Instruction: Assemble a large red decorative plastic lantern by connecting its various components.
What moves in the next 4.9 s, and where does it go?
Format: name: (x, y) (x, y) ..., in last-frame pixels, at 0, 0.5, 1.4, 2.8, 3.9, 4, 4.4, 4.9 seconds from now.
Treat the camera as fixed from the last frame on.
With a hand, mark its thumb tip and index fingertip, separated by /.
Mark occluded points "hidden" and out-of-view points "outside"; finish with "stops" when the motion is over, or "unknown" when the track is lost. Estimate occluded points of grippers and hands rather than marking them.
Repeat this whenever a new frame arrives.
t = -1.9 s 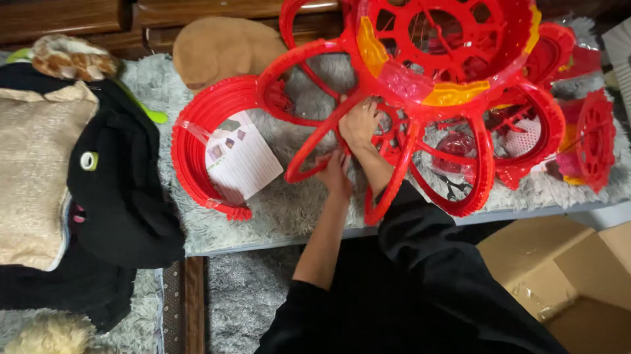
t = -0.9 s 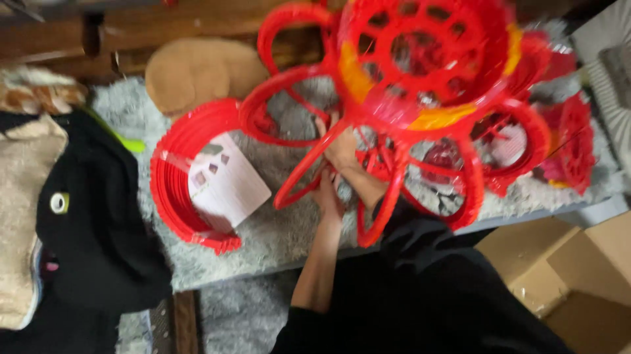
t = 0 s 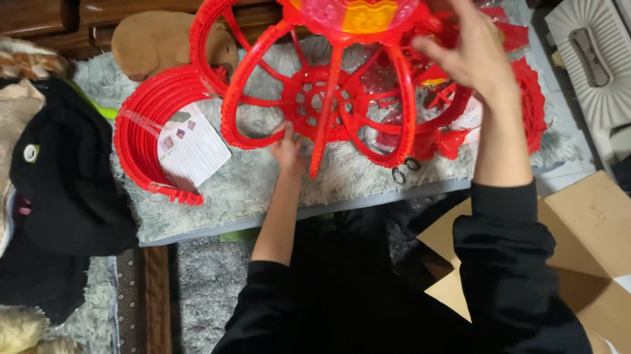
large red ribbed lantern frame: (333, 59) (330, 52) (358, 76) (362, 80) (371, 75) (374, 79) (367, 76) (371, 60)
left hand: (289, 122)/(285, 121) (276, 99)/(272, 100) (301, 143)/(290, 133) (288, 142)/(260, 138) (301, 131)/(296, 139) (302, 131)/(296, 138) (300, 131)/(294, 138) (299, 127)/(292, 129)
right hand: (413, 39)/outside (459, 2)/(457, 7) (384, 106)/(372, 105) (317, 129)/(313, 124) (289, 99)/(299, 96) (291, 101)/(300, 101) (291, 103)/(297, 104) (302, 87)/(301, 81)

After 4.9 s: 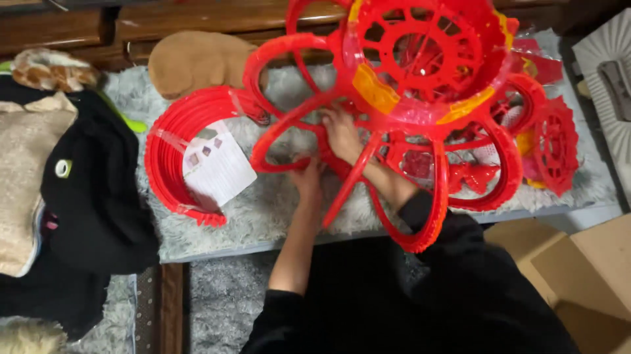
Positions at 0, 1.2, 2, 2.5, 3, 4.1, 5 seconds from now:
large red ribbed lantern frame: (396, 100) (387, 101) (385, 101) (392, 95) (401, 102) (398, 106) (376, 102)
left hand: (318, 159)/(311, 161) (329, 180)/(324, 175) (318, 180)/(308, 177) (334, 164)/(329, 165) (338, 166)/(329, 167) (333, 169)/(330, 169) (339, 166)/(328, 163)
right hand: (325, 123)/(324, 116) (347, 165)/(344, 161) (337, 168)/(332, 164) (331, 128)/(338, 123) (317, 130)/(330, 117) (347, 140)/(342, 135) (370, 187)/(363, 177)

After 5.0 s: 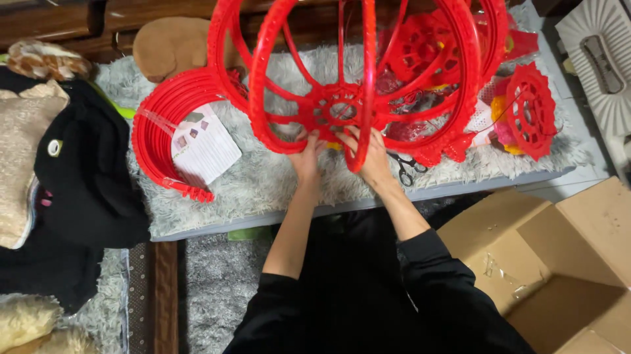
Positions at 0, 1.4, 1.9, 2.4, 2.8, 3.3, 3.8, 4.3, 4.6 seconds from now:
large red ribbed lantern frame: (350, 64) (346, 76) (347, 85) (347, 86) (347, 89) (339, 90) (343, 89) (339, 79) (336, 69)
left hand: (318, 129)/(308, 128) (326, 157)/(318, 154) (339, 133)/(337, 102) (341, 131)/(341, 126) (340, 138)/(338, 131) (329, 132)/(325, 130) (316, 155)/(301, 121) (302, 73)/(299, 74) (286, 48)/(290, 45)
right hand: (345, 144)/(337, 135) (341, 108)/(335, 110) (347, 133)/(343, 128) (358, 123)/(355, 114) (356, 124)/(353, 116) (344, 140)/(344, 125) (456, 132)/(459, 122) (430, 60)/(435, 50) (420, 59)/(419, 48)

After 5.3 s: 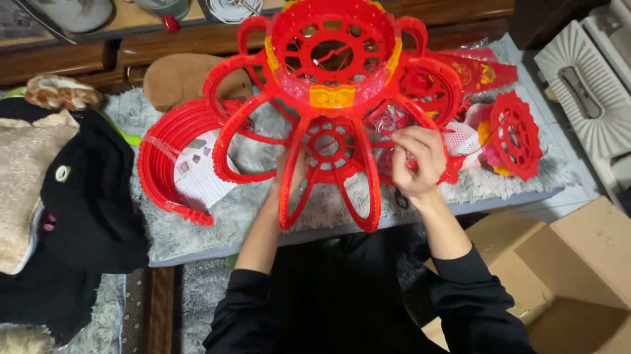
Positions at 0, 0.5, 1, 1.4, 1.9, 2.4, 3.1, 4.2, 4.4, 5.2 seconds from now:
large red ribbed lantern frame: (330, 108) (333, 114) (335, 118) (331, 115) (328, 106) (330, 110) (332, 93) (310, 67) (320, 88) (319, 105)
left hand: (315, 158)/(313, 156) (318, 151)/(316, 143) (318, 159)/(316, 149) (296, 188)/(295, 175) (311, 141)/(309, 125) (304, 137)/(300, 119) (284, 156)/(295, 164) (228, 102)/(256, 106) (237, 118)/(261, 124) (241, 137)/(220, 119)
right hand: (402, 138)/(397, 134) (322, 73)/(321, 63) (349, 69)/(343, 71) (410, 111)/(398, 129) (347, 94)/(349, 89) (347, 114)/(351, 108) (441, 83)/(445, 69) outside/(521, 24) unknown

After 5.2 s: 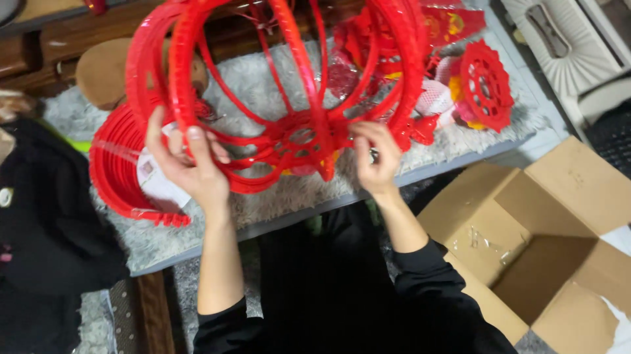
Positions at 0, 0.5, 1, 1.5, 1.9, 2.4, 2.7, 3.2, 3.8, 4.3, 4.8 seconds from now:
large red ribbed lantern frame: (278, 79) (265, 65) (265, 67) (269, 72) (276, 75) (282, 56) (283, 59) (274, 30) (287, 58) (285, 67) (285, 67)
red lamp socket with white foam net: (432, 98) (432, 98) (432, 98) (426, 86) (436, 67) (501, 27) (548, 20) outside (430, 111) (375, 124) (353, 137)
left hand: (193, 128)/(165, 110) (185, 111)/(166, 99) (187, 99)/(169, 89) (196, 123)/(174, 112) (216, 134)/(243, 146) (225, 137)/(251, 143) (231, 152)/(262, 164) (214, 92)/(244, 101) (260, 169)/(275, 170) (301, 188)/(300, 189) (330, 130)/(325, 111)
right hand: (360, 134)/(353, 127) (348, 125)/(341, 121) (431, 113)/(421, 114) (405, 104)/(423, 79) (434, 72)/(451, 59) (497, 38)/(547, 18) (545, 34)/(598, 21) outside (431, 106)/(467, 84) (378, 125)/(387, 114) (365, 112)/(360, 117)

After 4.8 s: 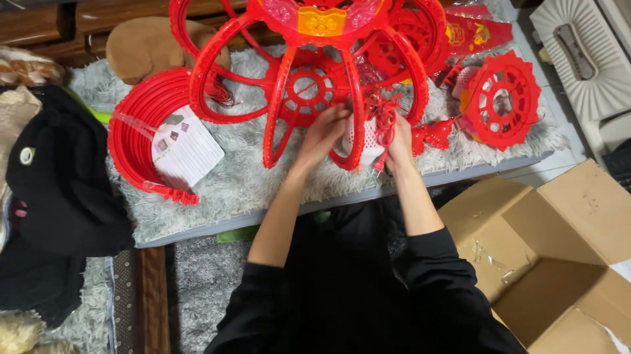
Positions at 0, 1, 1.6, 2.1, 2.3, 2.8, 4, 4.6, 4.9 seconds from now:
red lamp socket with white foam net: (367, 133) (328, 117) (386, 142) (375, 155) (350, 160) (353, 175) (372, 181) (358, 186) (376, 176)
left hand: (345, 123)/(341, 105) (311, 106)/(325, 102) (348, 138)/(353, 133) (363, 183)/(347, 139) (344, 179)/(320, 135) (338, 187)/(337, 145) (343, 169)/(339, 149) (332, 162)/(320, 149) (366, 172)/(336, 144)
right hand: (381, 110)/(376, 115) (356, 88)/(356, 77) (379, 155)/(403, 126) (412, 155)/(406, 131) (381, 167)/(390, 132) (348, 213)/(368, 159) (411, 222)/(419, 227) (379, 247)/(377, 243) (379, 229)/(392, 212)

